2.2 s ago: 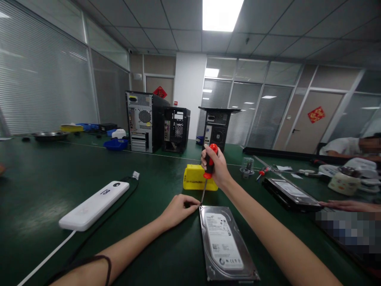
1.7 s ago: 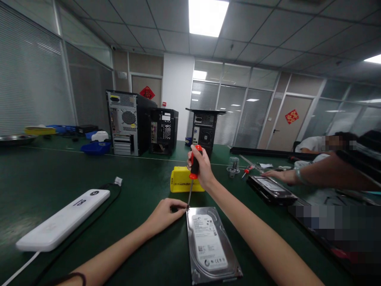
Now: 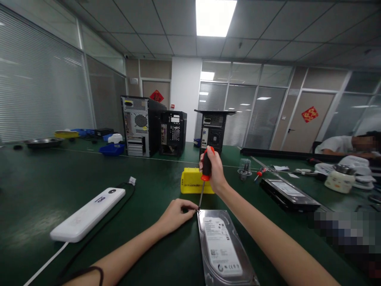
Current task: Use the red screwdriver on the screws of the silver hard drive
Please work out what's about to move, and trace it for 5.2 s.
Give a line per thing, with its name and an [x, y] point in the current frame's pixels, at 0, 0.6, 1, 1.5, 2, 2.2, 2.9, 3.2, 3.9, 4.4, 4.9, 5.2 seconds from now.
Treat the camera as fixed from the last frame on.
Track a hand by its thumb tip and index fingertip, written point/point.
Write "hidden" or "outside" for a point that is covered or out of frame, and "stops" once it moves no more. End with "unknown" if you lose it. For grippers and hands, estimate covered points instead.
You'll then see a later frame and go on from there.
right hand: [209, 149]/[206, 155] [209, 149]/[203, 154] [205, 151]/[205, 155] [204, 151]/[203, 157] [208, 149]/[204, 158] [213, 148]/[201, 156] [208, 149]/[203, 155] [204, 152]/[201, 155] [204, 152]/[201, 152] [203, 152]/[204, 153] [211, 150]/[205, 155] [202, 153]/[206, 158]

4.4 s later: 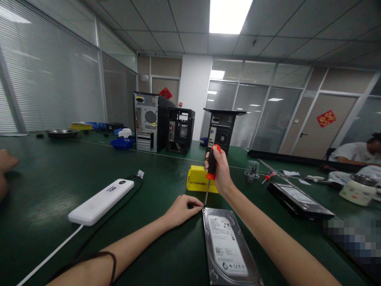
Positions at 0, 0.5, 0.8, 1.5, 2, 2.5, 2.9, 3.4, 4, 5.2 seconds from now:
right hand: [214, 150]/[213, 151] [222, 149]/[214, 153] [212, 151]/[215, 157] [213, 150]/[214, 157] [223, 148]/[213, 153] [219, 148]/[210, 153] stops

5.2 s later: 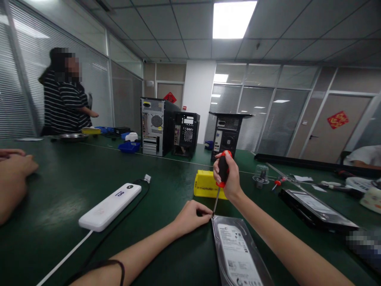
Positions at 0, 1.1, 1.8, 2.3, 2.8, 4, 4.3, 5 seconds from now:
red and black screwdriver: [222, 178] [217, 179] [215, 179] [213, 182] [221, 183] [215, 185] [215, 184] [219, 181]
left hand: [212, 216]/[215, 215] [216, 215]/[214, 215] [217, 215]/[215, 215] [216, 215]/[217, 214] [210, 210]/[214, 214] [208, 208]/[212, 212] [200, 198]/[201, 192] [203, 191]/[193, 172]
right hand: [227, 155]/[218, 159] [224, 154]/[216, 157] [216, 158]/[217, 154] [220, 156]/[213, 156] [223, 156]/[220, 154] [217, 161]/[222, 158] [223, 155]/[216, 152] [219, 162]/[214, 154]

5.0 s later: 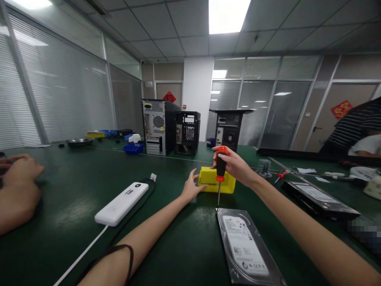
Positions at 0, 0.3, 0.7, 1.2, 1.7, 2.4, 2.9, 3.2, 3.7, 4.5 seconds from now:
red and black screwdriver: [220, 172] [221, 174] [220, 174] [224, 171] [268, 148] [255, 196] [241, 190] [241, 190] [241, 190] [246, 197]
left hand: [207, 186]/[197, 169] [204, 186]/[199, 172] [201, 187]/[198, 176] [203, 187]/[197, 173] [202, 185]/[199, 176] [202, 181]/[199, 183] [200, 180]/[198, 182] [200, 181]/[198, 183] [199, 180]/[197, 181] [218, 209]/[223, 209]
right hand: [220, 157]/[216, 150] [216, 159]/[221, 152] [219, 157]/[221, 153] [226, 154]/[221, 153] [273, 125]/[278, 130] [247, 185]/[248, 183] [215, 185]/[213, 184] [211, 186]/[209, 185] [212, 186]/[210, 186] [238, 197]/[241, 193]

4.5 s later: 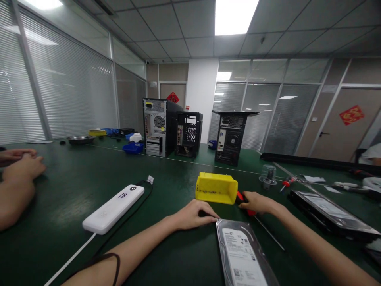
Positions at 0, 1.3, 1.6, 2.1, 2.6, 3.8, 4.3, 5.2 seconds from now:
red and black screwdriver: [250, 211] [229, 180] [227, 179] [228, 180] [223, 182] [214, 182] [214, 184] [213, 185]
left hand: [217, 221]/[223, 221] [215, 217]/[219, 218] [215, 218]/[219, 218] [215, 217]/[220, 219] [214, 218]/[218, 218] [216, 207]/[219, 211] [217, 215]/[221, 200] [222, 220]/[222, 213]
right hand: [240, 206]/[243, 202] [230, 174]/[228, 165] [230, 174]/[229, 166] [229, 176]/[228, 166] [228, 176]/[227, 167] [219, 181]/[222, 173] [219, 183]/[216, 173] [218, 181]/[218, 168]

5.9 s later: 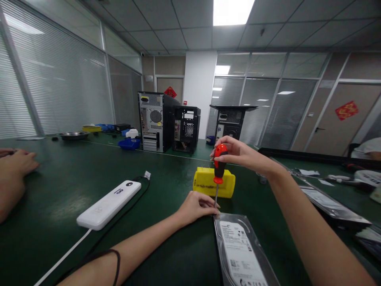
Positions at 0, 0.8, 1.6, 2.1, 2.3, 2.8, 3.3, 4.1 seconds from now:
right hand: [219, 160]/[215, 148] [219, 156]/[214, 154] [220, 156]/[212, 154] [216, 161]/[216, 158] [222, 152]/[218, 157] [224, 152]/[220, 154] [216, 154]/[218, 157] [221, 150]/[220, 154]

